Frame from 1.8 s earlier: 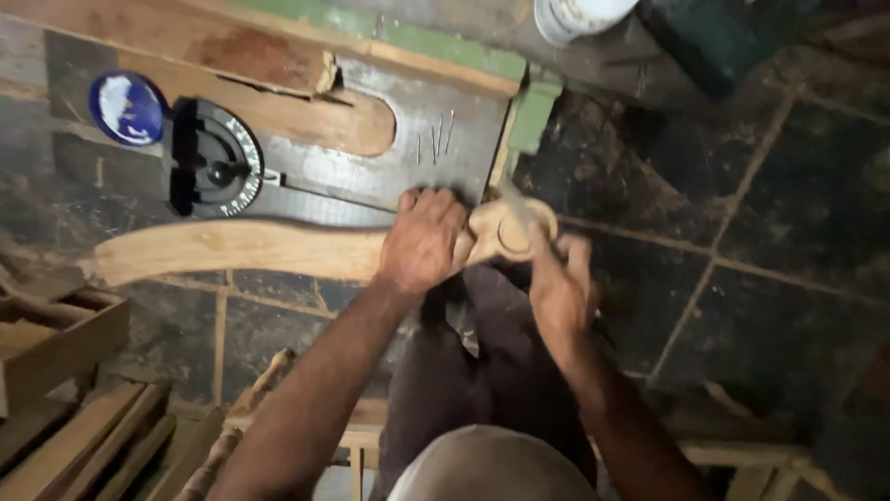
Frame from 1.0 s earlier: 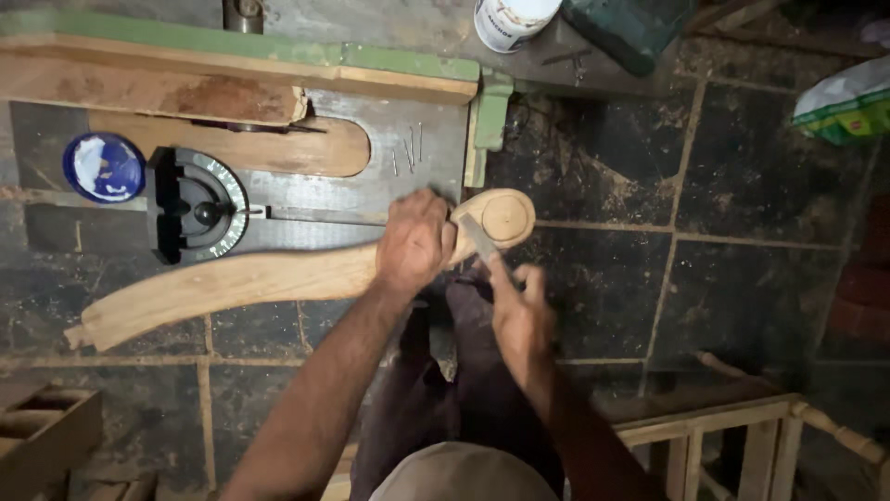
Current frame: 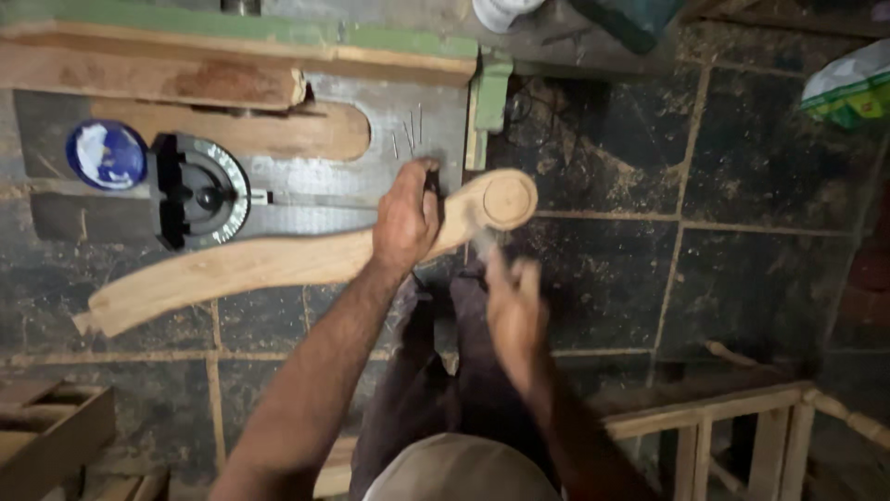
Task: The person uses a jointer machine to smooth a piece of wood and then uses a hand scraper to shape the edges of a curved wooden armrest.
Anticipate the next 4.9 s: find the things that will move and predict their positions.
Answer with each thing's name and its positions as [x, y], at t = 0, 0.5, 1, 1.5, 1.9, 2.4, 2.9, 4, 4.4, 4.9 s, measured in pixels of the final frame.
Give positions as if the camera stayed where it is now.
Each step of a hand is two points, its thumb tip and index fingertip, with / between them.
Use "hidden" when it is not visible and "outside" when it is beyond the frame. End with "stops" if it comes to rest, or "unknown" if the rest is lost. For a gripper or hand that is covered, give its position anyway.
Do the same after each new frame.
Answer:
curved wooden armrest: [309, 259] [308, 256] [310, 250] [307, 255] [303, 260] [296, 264] [298, 256] [325, 255] [382, 319] [449, 336]
flat metal hand file: [485, 244] [487, 218] [505, 173] [508, 189] [500, 215] [533, 182] [515, 183] [578, 126] [599, 150] [515, 259]
left hand: [424, 187]/[432, 161] [429, 190]/[436, 162] [435, 195]/[440, 165] [435, 193]/[440, 167] [435, 195]/[442, 167] [461, 251]/[443, 182] [453, 234]/[438, 178] [440, 236]/[437, 182] [465, 318]/[449, 256] [479, 357]/[417, 322]
right hand: [492, 281]/[493, 253] [499, 253]/[500, 220] [510, 230]/[510, 203] [512, 224]/[517, 219] [513, 225]/[513, 217] [541, 215]/[540, 198] [521, 206]/[542, 191] [591, 153]/[591, 123] [605, 186]/[604, 156] [538, 293]/[517, 251]

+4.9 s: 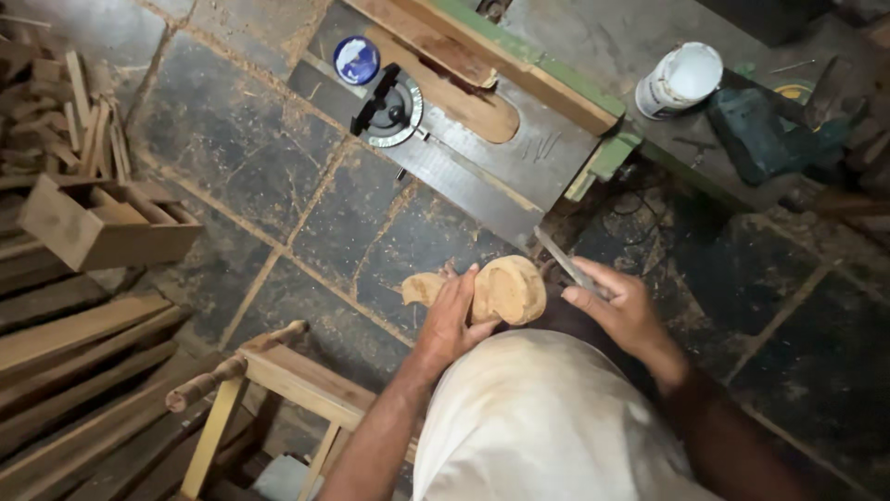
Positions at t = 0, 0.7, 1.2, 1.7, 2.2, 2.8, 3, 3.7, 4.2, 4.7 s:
curved wooden armrest: [487, 292] [478, 303] [504, 313] [556, 291] [597, 222] [592, 192] [593, 196] [602, 194] [601, 184] [604, 183]
flat metal hand file: [567, 264] [532, 282] [547, 294] [581, 269] [649, 169] [644, 165] [622, 169] [608, 167] [611, 174] [612, 149]
left hand: [497, 325]/[473, 266] [465, 335]/[472, 268] [476, 340]/[501, 278] [555, 306]/[551, 272] [588, 235]/[578, 201] [599, 206]/[580, 167] [600, 208]/[581, 171] [602, 206]/[582, 175] [598, 201]/[586, 169] [599, 204]/[582, 165]
right hand: [570, 295]/[572, 262] [526, 321]/[528, 279] [537, 346]/[546, 282] [578, 305]/[588, 259] [653, 209]/[656, 171] [686, 194]/[674, 166] [673, 203]/[654, 175] [653, 191]/[631, 168] [660, 199]/[636, 175] [652, 176]/[635, 152]

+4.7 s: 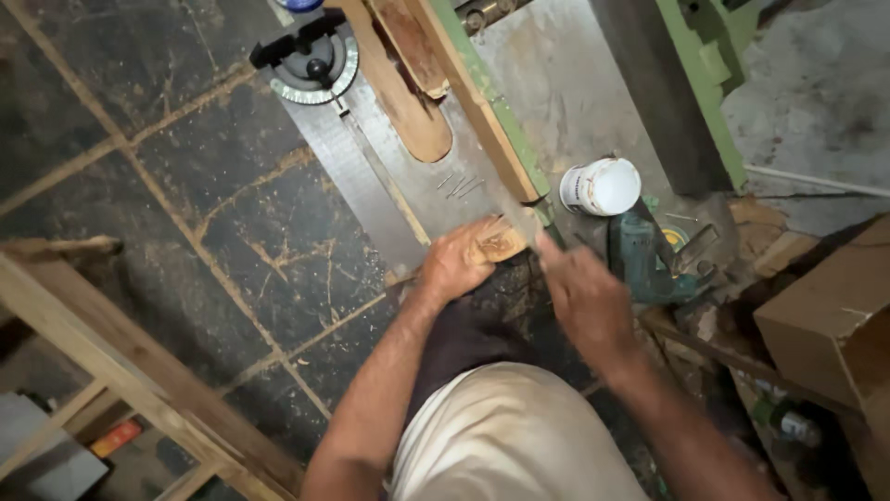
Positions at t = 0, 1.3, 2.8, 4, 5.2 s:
curved wooden armrest: [501, 242] [494, 228] [496, 223] [506, 225] [500, 245]
flat metal hand file: [521, 221] [529, 176] [546, 177] [555, 187] [564, 197]
left hand: [488, 260]/[489, 214] [499, 240]/[492, 199] [498, 238]/[491, 197] [507, 232]/[498, 200] [503, 251]/[494, 210]
right hand: [544, 265]/[540, 235] [556, 229]/[551, 201] [571, 224]/[566, 197] [585, 222]/[574, 191] [590, 224]/[580, 200]

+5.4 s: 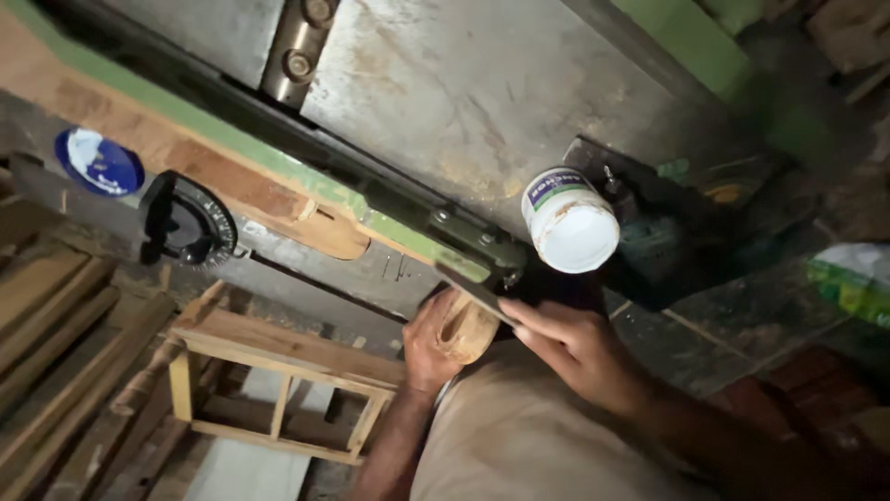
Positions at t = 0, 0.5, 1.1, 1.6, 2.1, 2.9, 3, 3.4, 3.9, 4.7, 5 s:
curved wooden armrest: [469, 328] [468, 327] [469, 331] [468, 332] [470, 323] [465, 310] [462, 313] [438, 373] [434, 359] [428, 357] [425, 358]
flat metal hand file: [477, 294] [485, 304] [488, 299] [497, 322] [495, 284] [487, 301] [485, 300] [496, 331] [473, 349] [422, 399] [413, 398]
left hand: [480, 322]/[456, 282] [482, 324]/[457, 283] [483, 325]/[459, 284] [487, 328]/[460, 286] [485, 320]/[463, 283] [472, 324]/[453, 283] [470, 325]/[452, 287] [445, 368]/[435, 326] [454, 351]/[428, 318] [446, 351]/[427, 317] [445, 355]/[427, 319]
right hand: [524, 337]/[507, 305] [536, 353]/[512, 317] [537, 339]/[518, 309] [546, 352]/[527, 317] [547, 333]/[524, 296] [544, 333]/[522, 304] [542, 332]/[519, 302] [546, 368]/[526, 332] [524, 382]/[504, 348] [474, 414]/[441, 397] [465, 413]/[431, 396]

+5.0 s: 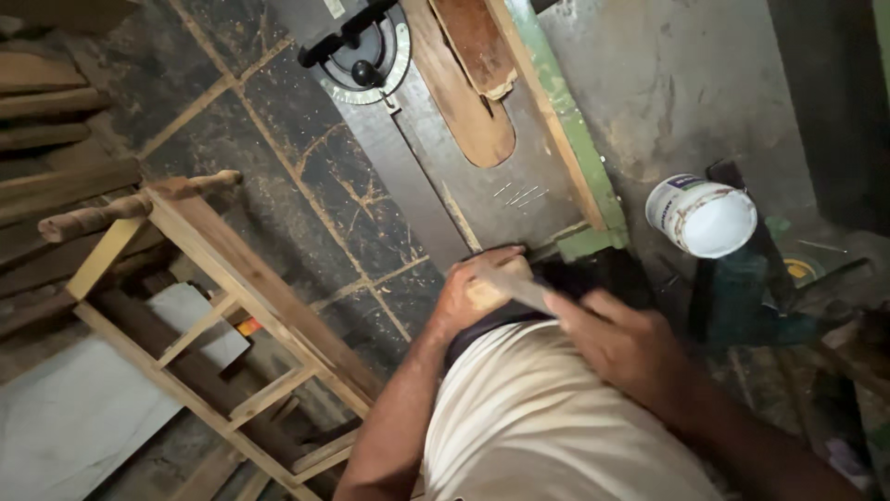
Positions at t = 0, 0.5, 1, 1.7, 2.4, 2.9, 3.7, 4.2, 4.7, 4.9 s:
curved wooden armrest: [492, 289] [497, 288] [475, 274] [470, 271] [468, 271] [469, 273] [457, 271] [472, 270] stops
flat metal hand file: [520, 289] [506, 261] [526, 291] [516, 239] [521, 271] [513, 245] [505, 236] [526, 255] [518, 256] [515, 261]
left hand: [514, 295]/[517, 253] [516, 295]/[513, 262] [505, 291]/[510, 253] [501, 291]/[505, 271] [498, 289]/[506, 260] [502, 285]/[513, 261] [487, 291]/[492, 273] [505, 289]/[515, 258] stops
right hand: [565, 324]/[548, 289] [566, 308]/[544, 279] [562, 319]/[551, 289] [548, 290]/[541, 258] [552, 309]/[544, 272] [545, 289]/[539, 256] [539, 291]/[531, 255] [557, 293]/[547, 262] [550, 296]/[542, 266] [548, 295]/[538, 266]

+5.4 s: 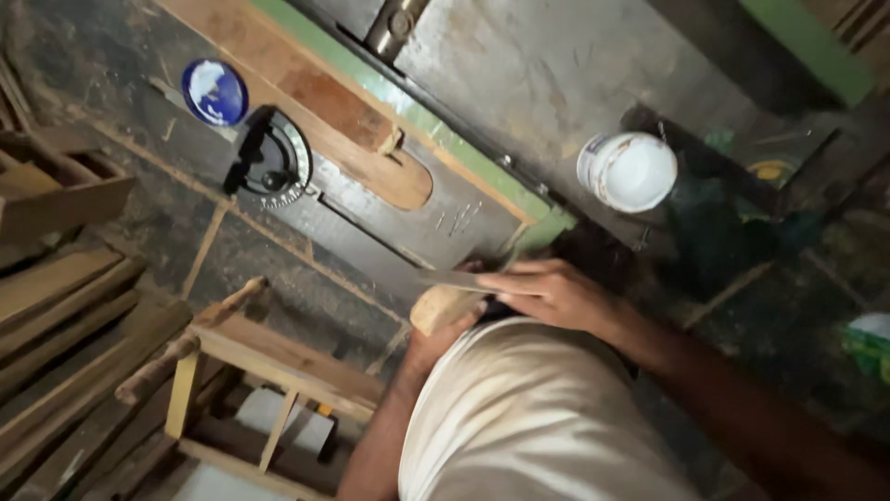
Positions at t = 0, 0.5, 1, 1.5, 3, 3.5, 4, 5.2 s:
curved wooden armrest: [444, 306] [440, 301] [459, 301] [459, 286] [469, 285] [479, 281] [471, 286] [497, 273]
flat metal hand file: [462, 281] [414, 303] [483, 348] [402, 335] [427, 326] [440, 317] [412, 299] [441, 302]
left hand: [480, 307]/[477, 272] [474, 309]/[467, 271] [482, 314]/[478, 280] [474, 312]/[465, 270] [477, 301]/[463, 266] [484, 302]/[472, 264] [478, 295]/[469, 265] [491, 287]/[483, 254]
right hand: [499, 301]/[476, 279] [480, 309]/[448, 292] [545, 345]/[510, 331] [469, 349]/[428, 328] [481, 321]/[440, 313] [489, 319]/[440, 309] [477, 308]/[439, 296] [485, 321]/[448, 290]

